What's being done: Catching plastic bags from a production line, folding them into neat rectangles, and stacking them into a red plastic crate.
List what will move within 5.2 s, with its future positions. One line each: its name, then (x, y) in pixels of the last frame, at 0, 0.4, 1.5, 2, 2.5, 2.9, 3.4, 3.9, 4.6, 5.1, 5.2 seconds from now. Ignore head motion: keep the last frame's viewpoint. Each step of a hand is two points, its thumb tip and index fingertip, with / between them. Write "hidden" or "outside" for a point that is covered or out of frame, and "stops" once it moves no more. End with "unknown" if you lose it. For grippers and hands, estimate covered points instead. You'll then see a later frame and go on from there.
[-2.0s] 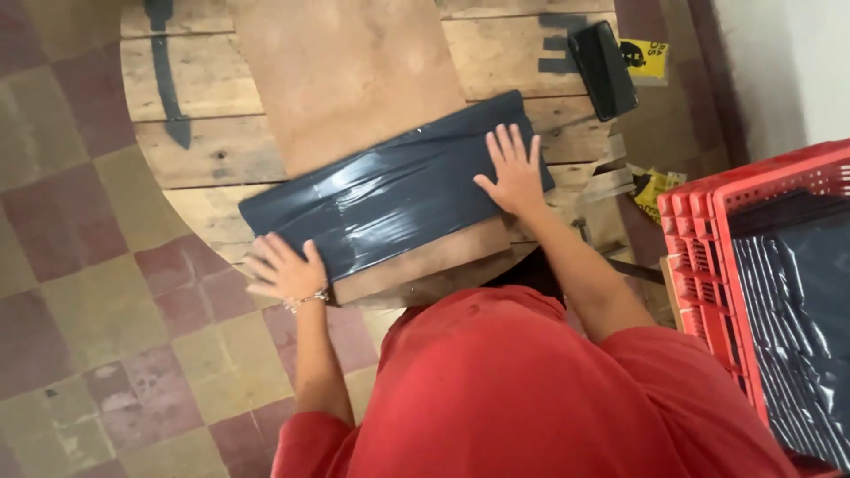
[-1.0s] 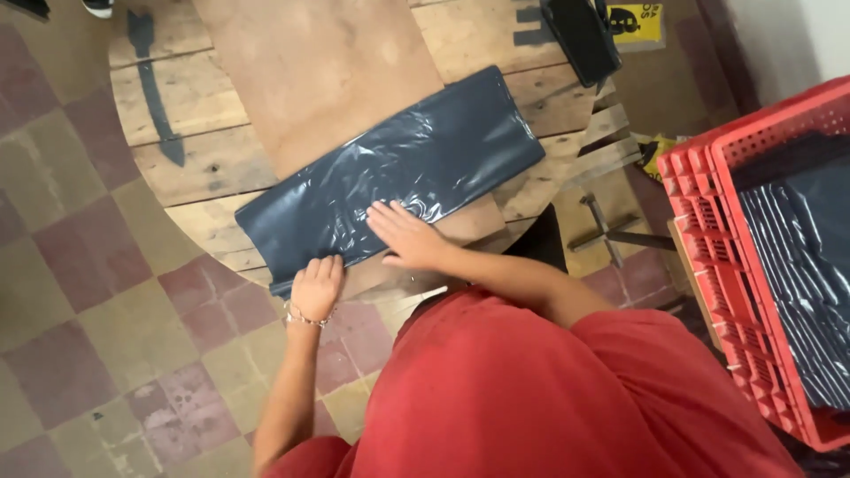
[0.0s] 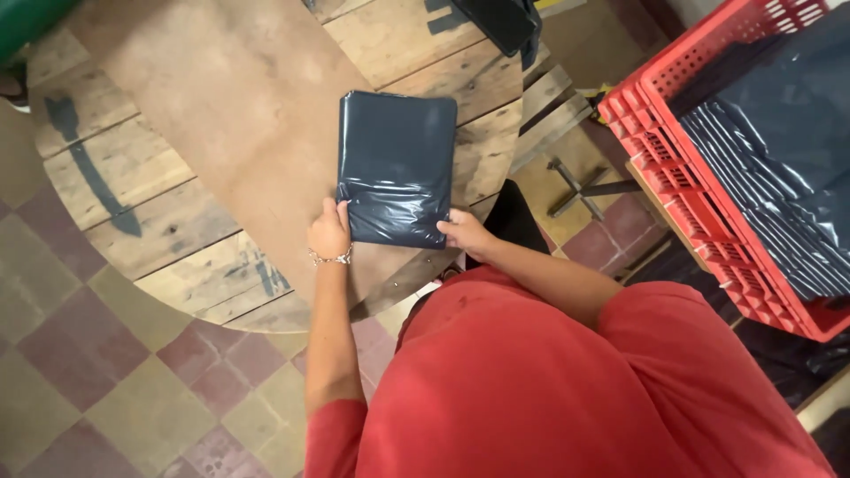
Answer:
black plastic bag: (396, 169) (406, 167) outside outside outside outside outside outside hidden hidden hidden
left hand: (346, 201)/(336, 212) (374, 146)/(350, 145) outside outside outside outside (773, 263)/(769, 240) (524, 243)/(521, 234) (260, 254)/(262, 250) (253, 246)/(256, 256) (255, 246)/(257, 257)

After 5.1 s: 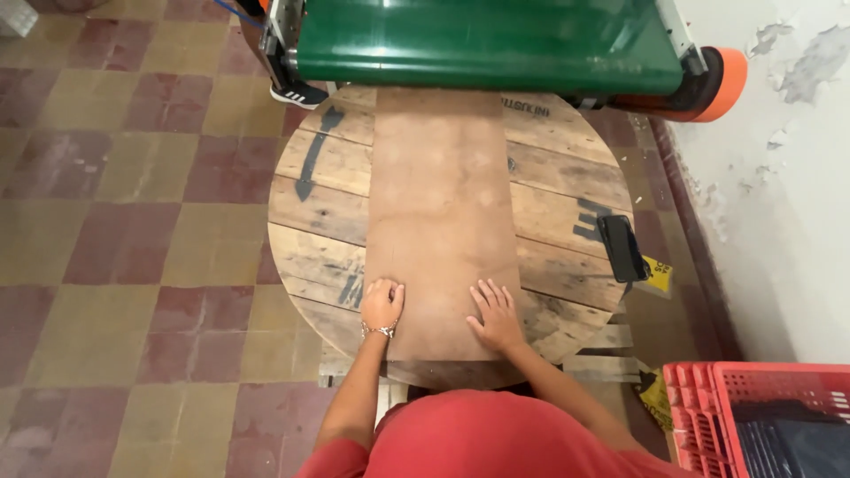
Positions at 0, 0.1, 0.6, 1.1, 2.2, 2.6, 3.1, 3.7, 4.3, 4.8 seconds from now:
black plastic bag: hidden hidden hidden hidden hidden hidden hidden hidden (446, 31) (451, 93)
left hand: (403, 283)/(396, 291) (404, 284)/(397, 292) (409, 288)/(400, 295) (410, 287)/(400, 294) (410, 287)/(401, 295) (410, 287)/(401, 295) (410, 286)/(401, 295) (419, 226)/(414, 232) (421, 109)/(426, 118) (415, 172)/(416, 167)

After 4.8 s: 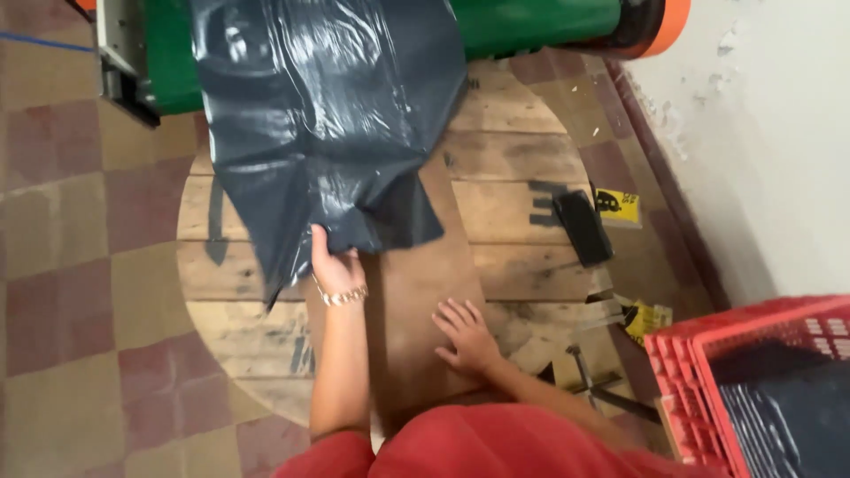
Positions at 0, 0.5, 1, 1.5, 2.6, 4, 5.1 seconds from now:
black plastic bag: (332, 119) (359, 343) (371, 271) (370, 259) (386, 271) (395, 315) (398, 303)
left hand: (317, 227)/(319, 213) (258, 471)/(251, 459) (258, 248)/(216, 219) (272, 392)/(269, 405) (388, 256)/(372, 233) (353, 268)/(329, 242) (287, 385)/(288, 377)
right hand: (434, 348)/(432, 314) (523, 308)/(538, 295) (522, 257)/(528, 251) (526, 299)/(535, 294) (447, 181)/(444, 156) (408, 290)/(408, 249) (525, 311)/(522, 307)

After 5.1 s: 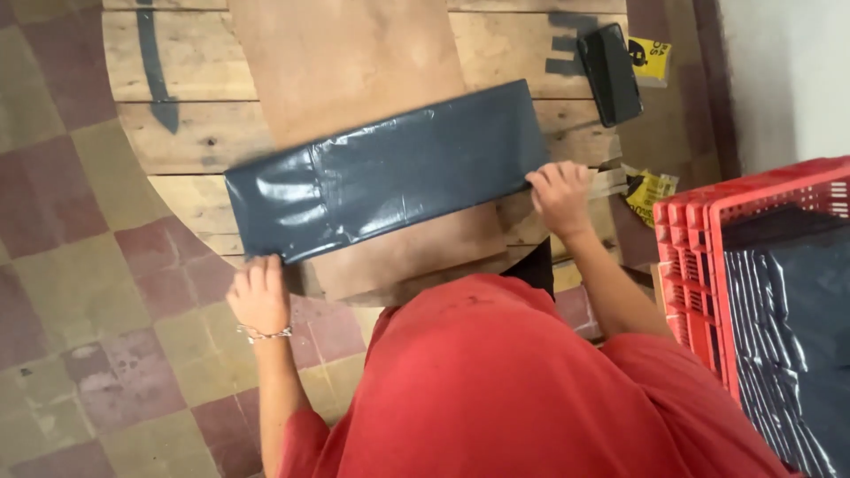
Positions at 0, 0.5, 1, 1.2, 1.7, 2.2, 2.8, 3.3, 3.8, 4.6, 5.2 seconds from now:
black plastic bag: (388, 173) (384, 179) (393, 175) (391, 171) (394, 171) (401, 176) (373, 111) (368, 95) (380, 106) (389, 151) (396, 171)
left hand: (276, 263)/(276, 255) (357, 221)/(323, 194) (380, 173)/(350, 135) (322, 189)/(280, 160) (310, 253)/(278, 235) (263, 251)/(241, 236) (172, 68)/(159, 73) (206, 92)/(181, 82) (214, 48)/(210, 20) (287, 227)/(285, 200) (332, 252)/(314, 226)
right hand: (534, 180)/(530, 175) (428, 206)/(428, 163) (417, 160)/(423, 114) (479, 139)/(497, 97) (427, 210)/(428, 177) (541, 166)/(556, 138) outside outside outside (519, 158)/(502, 132) (487, 211)/(485, 174)

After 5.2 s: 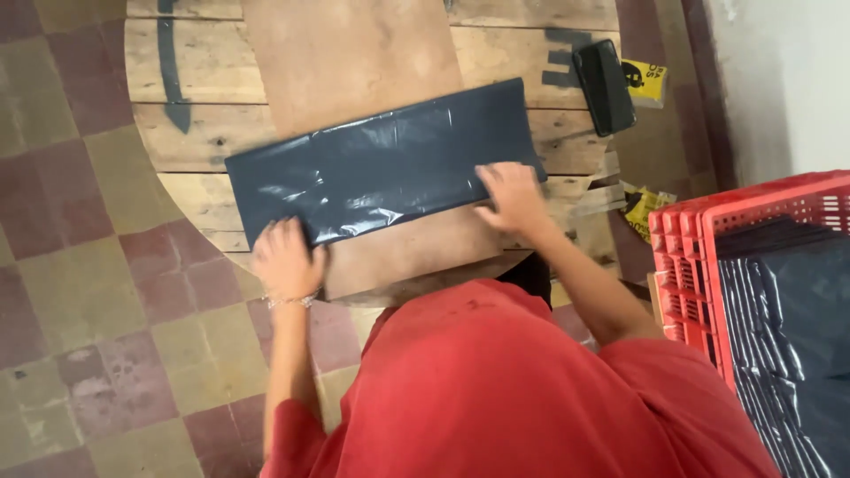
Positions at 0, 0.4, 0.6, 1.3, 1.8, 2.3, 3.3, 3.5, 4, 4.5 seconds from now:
black plastic bag: (385, 165) (386, 164) (388, 173) (380, 163) (398, 203) (417, 164) (619, 172) (750, 211) (739, 252) (723, 257)
left hand: (321, 243)/(303, 215) (342, 205)/(312, 176) (359, 176)/(334, 150) (323, 241)/(323, 228) (362, 171)/(374, 189) (374, 205)/(363, 214) (670, 215)/(675, 184) (784, 244)/(773, 229) outside outside
right hand: (475, 206)/(472, 169) (455, 181)/(463, 136) (430, 163)/(440, 121) (382, 228)/(367, 196) (413, 248)/(415, 252) (458, 222)/(458, 218) (788, 268)/(800, 260) outside outside outside

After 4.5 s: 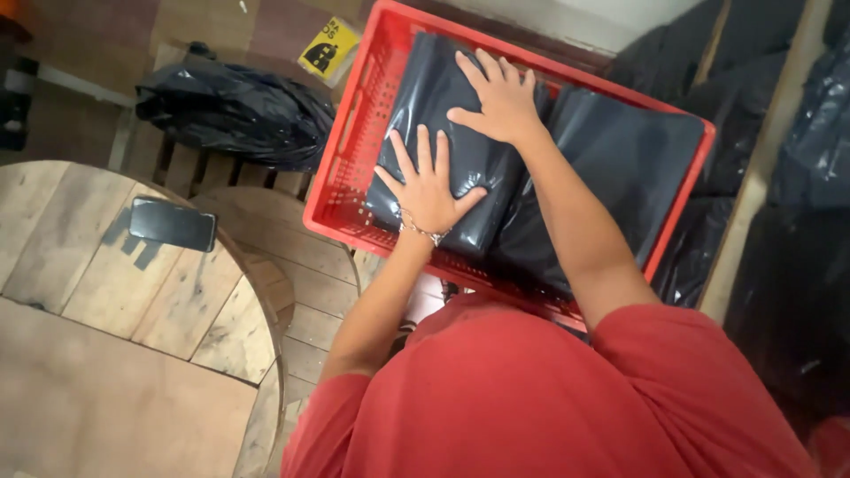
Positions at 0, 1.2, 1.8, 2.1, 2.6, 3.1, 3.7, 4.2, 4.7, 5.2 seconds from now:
black plastic bag: (454, 146) (446, 158) (453, 167) stops
black plastic bag: hidden hidden hidden hidden hidden outside outside outside (44, 464) (53, 462)
left hand: (489, 189)/(440, 133) (479, 278)/(443, 225) (254, 436)/(227, 437) (195, 467)/(179, 461) (36, 453)/(62, 442) outside outside outside outside outside
right hand: (450, 114)/(460, 57) (446, 126)/(450, 65) (296, 198)/(276, 167) (193, 403)/(175, 384) (194, 452)/(167, 445) (176, 450)/(155, 443) (158, 408)/(151, 381) (171, 397)/(163, 401) (173, 349)/(193, 319) (189, 329)/(195, 316)

